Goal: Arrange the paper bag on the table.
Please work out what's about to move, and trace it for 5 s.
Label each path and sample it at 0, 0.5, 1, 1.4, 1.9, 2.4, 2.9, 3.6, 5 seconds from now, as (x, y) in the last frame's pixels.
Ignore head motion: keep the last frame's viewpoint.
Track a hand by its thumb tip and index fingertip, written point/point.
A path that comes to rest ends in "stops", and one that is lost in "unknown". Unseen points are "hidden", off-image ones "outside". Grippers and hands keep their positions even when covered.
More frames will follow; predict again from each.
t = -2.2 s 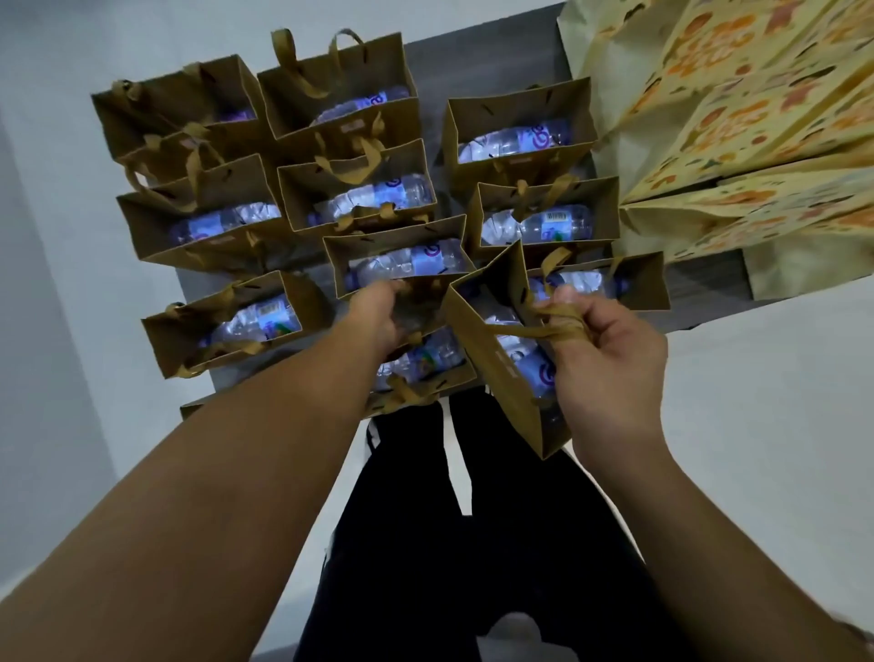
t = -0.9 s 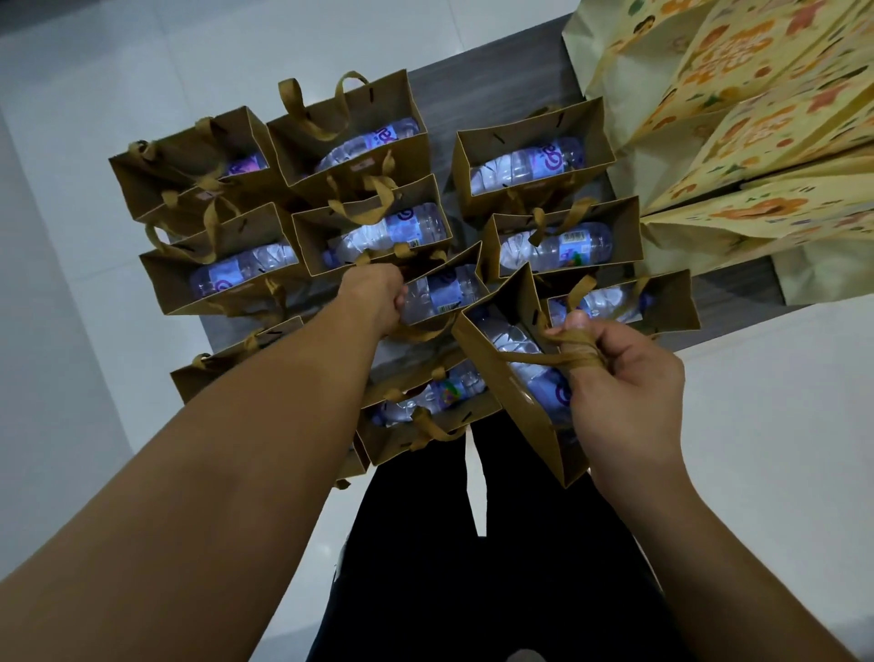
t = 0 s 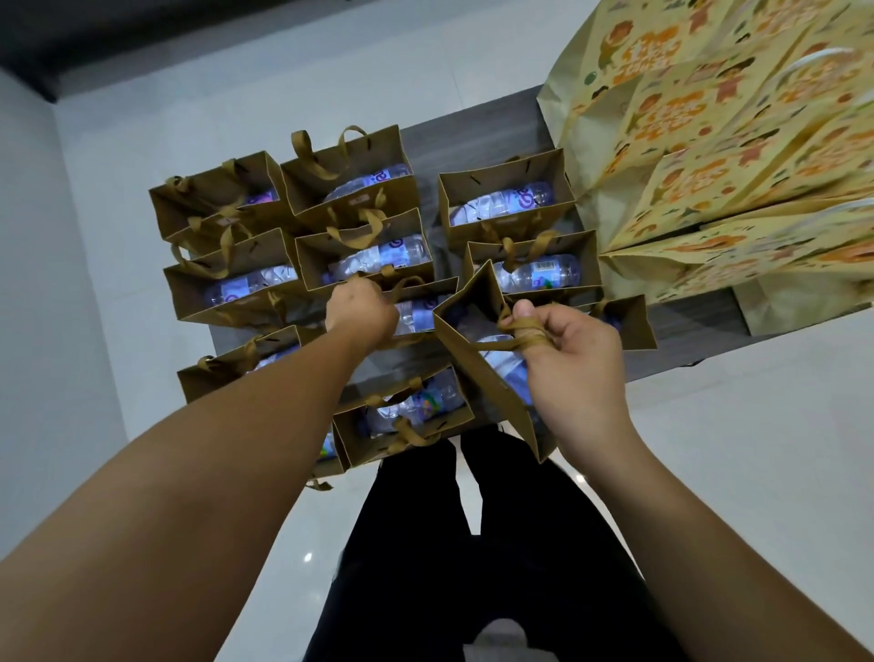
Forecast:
brown paper bag with water bottle: (494, 362) (508, 356) (490, 409) (393, 467) (347, 373) (365, 358) (386, 363) stops
brown paper bag with water bottle: (410, 314) (383, 312) (264, 313) (146, 399) (80, 425) (114, 387) (125, 367) (362, 382) (543, 345)
brown paper bag with water bottle: (621, 324) (621, 324) (621, 324) (621, 324) (621, 324) (621, 324) (621, 324) (621, 324) (578, 333)
left hand: (382, 307)/(381, 312) (360, 258)/(384, 257) (151, 147)/(177, 156) outside outside outside outside (274, 169)/(293, 180) (458, 267)/(496, 302)
right hand: (520, 297)/(504, 330) (528, 253)/(513, 305) (496, 138)/(487, 249) (280, 262)/(327, 320) (304, 324)/(324, 339) (371, 340)/(372, 343) (128, 338)/(79, 192) (336, 256)/(337, 248) (570, 380)/(567, 319)

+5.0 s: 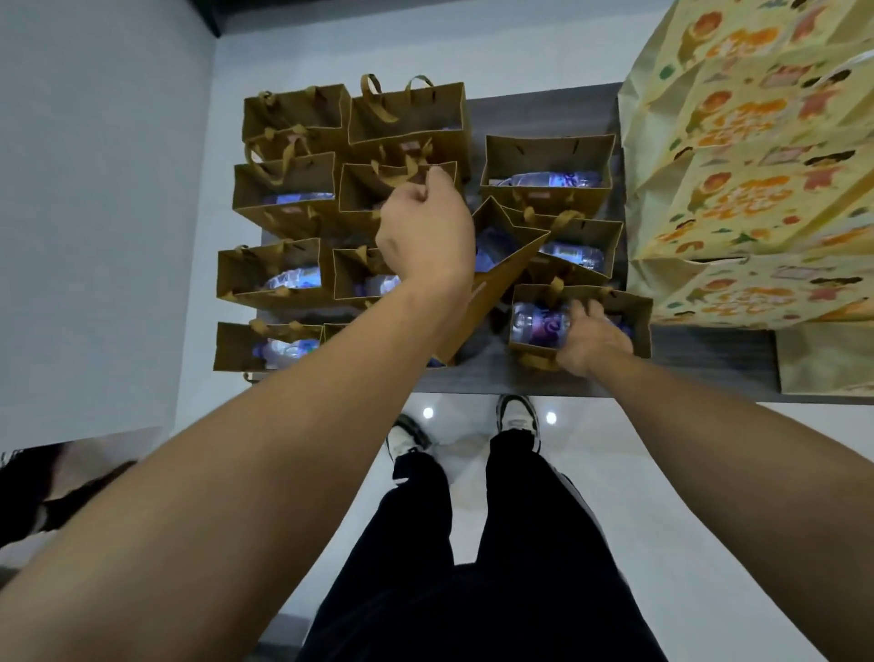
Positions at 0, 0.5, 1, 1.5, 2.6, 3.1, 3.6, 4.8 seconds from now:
brown paper bag with water bottle: (489, 270) (494, 264) (498, 263) (500, 263) (452, 247) (407, 161) (355, 63) (413, 63)
brown paper bag with water bottle: (579, 325) (578, 322) (580, 324) (576, 323) (597, 335) (595, 260) (579, 89) (531, 108)
left hand: (428, 174)/(447, 208) (434, 169)/(457, 195) (434, 169)/(459, 192) (440, 164)/(463, 187) (337, 75)/(370, 105) unknown
right hand: (550, 362)/(569, 305) (563, 342)/(570, 340) (594, 364)/(584, 334) (588, 342)/(588, 329) (597, 226)/(624, 268) (621, 44)/(637, 120) outside (527, 29)/(554, 19)

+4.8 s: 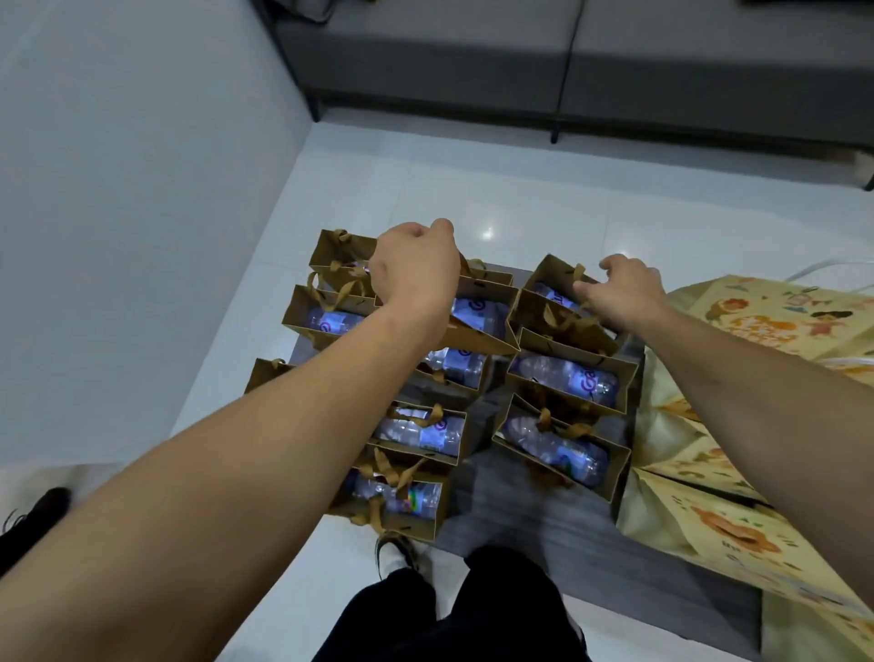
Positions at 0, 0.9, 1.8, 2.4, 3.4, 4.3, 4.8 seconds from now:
brown paper bag with water bottle: (471, 317) (506, 489) (527, 527) (509, 523) (521, 515) (532, 513) (532, 513)
brown paper bag with water bottle: (560, 448) (560, 448) (560, 448) (560, 448) (560, 448) (562, 428) (555, 447)
left hand: (438, 229)/(444, 252) (517, 421)/(515, 417) (536, 558)/(538, 546) (349, 532)/(360, 515) (445, 481)/(443, 477) (519, 418)/(519, 413) (517, 421)/(513, 415)
right hand: (576, 281)/(601, 271) (581, 527)/(578, 530) (560, 588)/(558, 577) (392, 547)/(401, 522) (508, 520)/(517, 501) (574, 445)/(565, 448) (592, 417)/(603, 397)

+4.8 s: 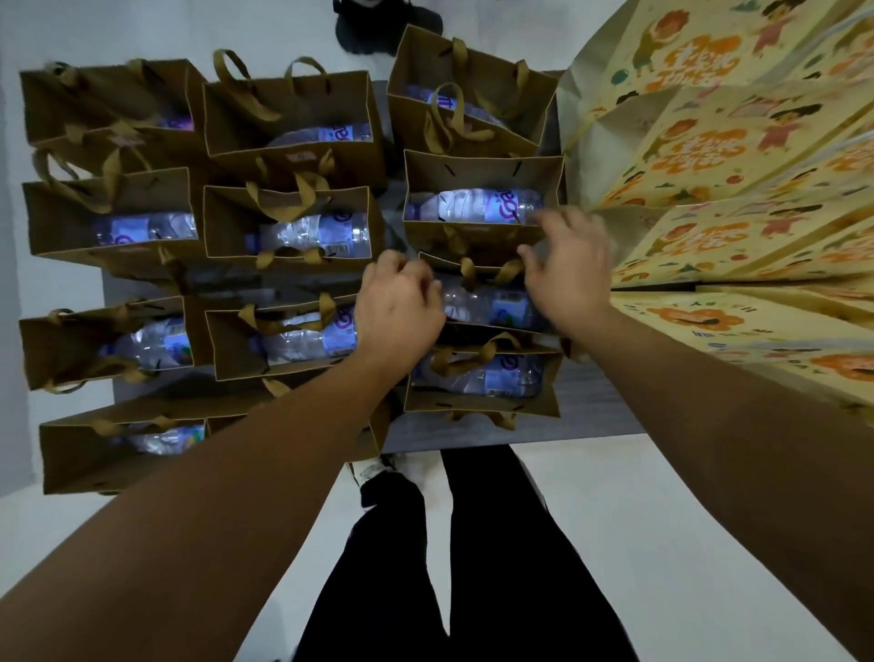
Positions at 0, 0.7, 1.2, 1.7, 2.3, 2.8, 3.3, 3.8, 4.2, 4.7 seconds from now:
brown paper bag with water bottle: (482, 381) (482, 381) (489, 374) (476, 373) (483, 398) (477, 448) (495, 409) (504, 385) (506, 422) (559, 564)
brown paper bag with water bottle: (482, 201) (482, 193) (481, 204) (481, 204) (481, 204) (481, 204) (481, 204) (479, 211) (453, 263) (455, 338)
brown paper bag with water bottle: (489, 298) (501, 299) (502, 310) stops
left hand: (434, 280)/(427, 274) (439, 247)/(442, 240) (417, 360)/(423, 343) (426, 429)/(430, 389) (448, 389)/(448, 399) (440, 467)/(435, 475) (468, 292)/(472, 250) (463, 255)/(469, 247) (452, 310)/(460, 304) (457, 392)/(464, 380)
right hand: (525, 242)/(532, 212) (519, 208)/(510, 202) (503, 450)/(494, 416) (482, 394)/(484, 381) (528, 321)/(520, 344) (506, 385)/(525, 432) (506, 411)/(542, 448) (502, 406)/(527, 432) (499, 445)/(542, 487) (564, 525)/(609, 588)

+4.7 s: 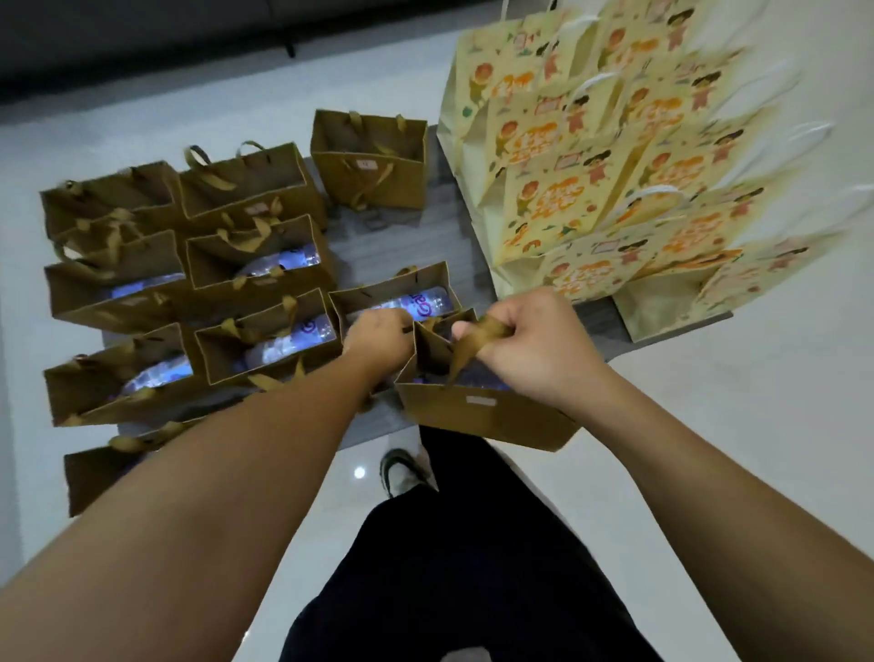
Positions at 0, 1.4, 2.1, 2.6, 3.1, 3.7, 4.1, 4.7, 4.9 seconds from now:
brown paper bag with water bottle: (481, 389) (403, 226) (404, 231) (391, 231) stops
brown paper bag with water bottle: (396, 303) (401, 300) (401, 300) (401, 300) (396, 303) (408, 300) (412, 300) (408, 288) (411, 300)
left hand: (401, 331)/(408, 327) (349, 214)/(347, 205) (343, 217)/(344, 208) (342, 225)/(342, 216) (364, 310)/(359, 295) (401, 332)/(388, 299) (404, 340)/(404, 326) (380, 308)/(387, 293) (383, 329)/(381, 311)
right hand: (455, 326)/(497, 362) (408, 145)/(435, 119) (429, 165)/(428, 151) (417, 169)/(429, 149) (442, 263)/(458, 238) (447, 261)/(451, 227) (464, 288)/(454, 263) (446, 274)/(449, 278) (453, 306)/(462, 279)

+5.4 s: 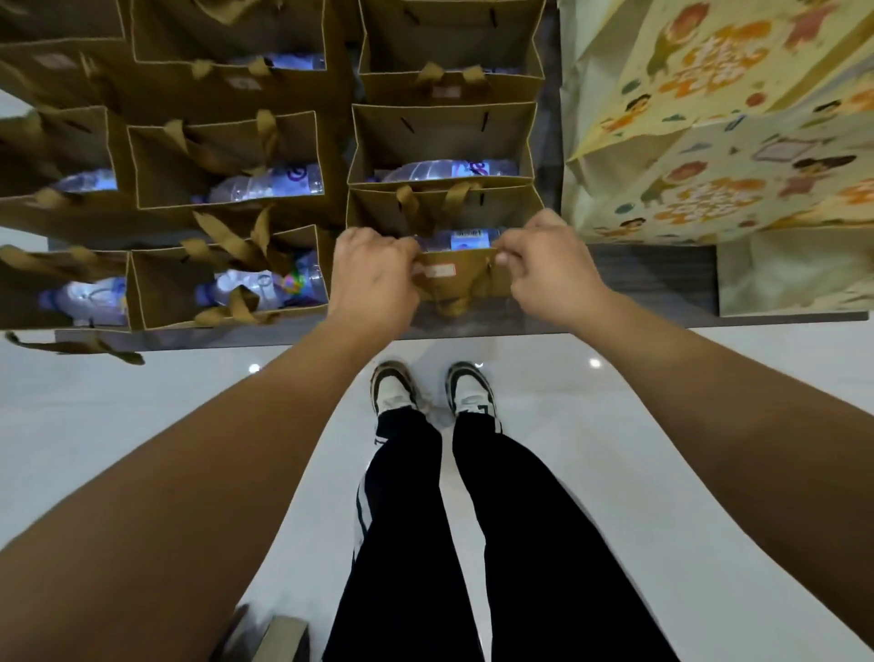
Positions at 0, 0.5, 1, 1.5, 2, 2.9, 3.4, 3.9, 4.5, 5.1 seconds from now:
brown paper bag with water bottle: (448, 246) (450, 272) (464, 263) stops
yellow cartoon-print gift bag: (696, 184) (696, 184) (713, 181) (720, 189) (690, 193) (658, 188) (634, 197) (633, 195) (643, 200) (652, 189)
left hand: (412, 260)/(407, 268) (428, 292)/(444, 281) (751, 100)/(746, 58) (866, 155)/(832, 95) (806, 137)/(784, 64) (762, 62)/(711, 83) outside outside outside outside
right hand: (501, 253)/(495, 246) (519, 307)/(510, 271) (786, 224)/(833, 148) outside outside outside (857, 96)/(850, 63) (850, 84)/(843, 57) (831, 81)/(823, 61) outside

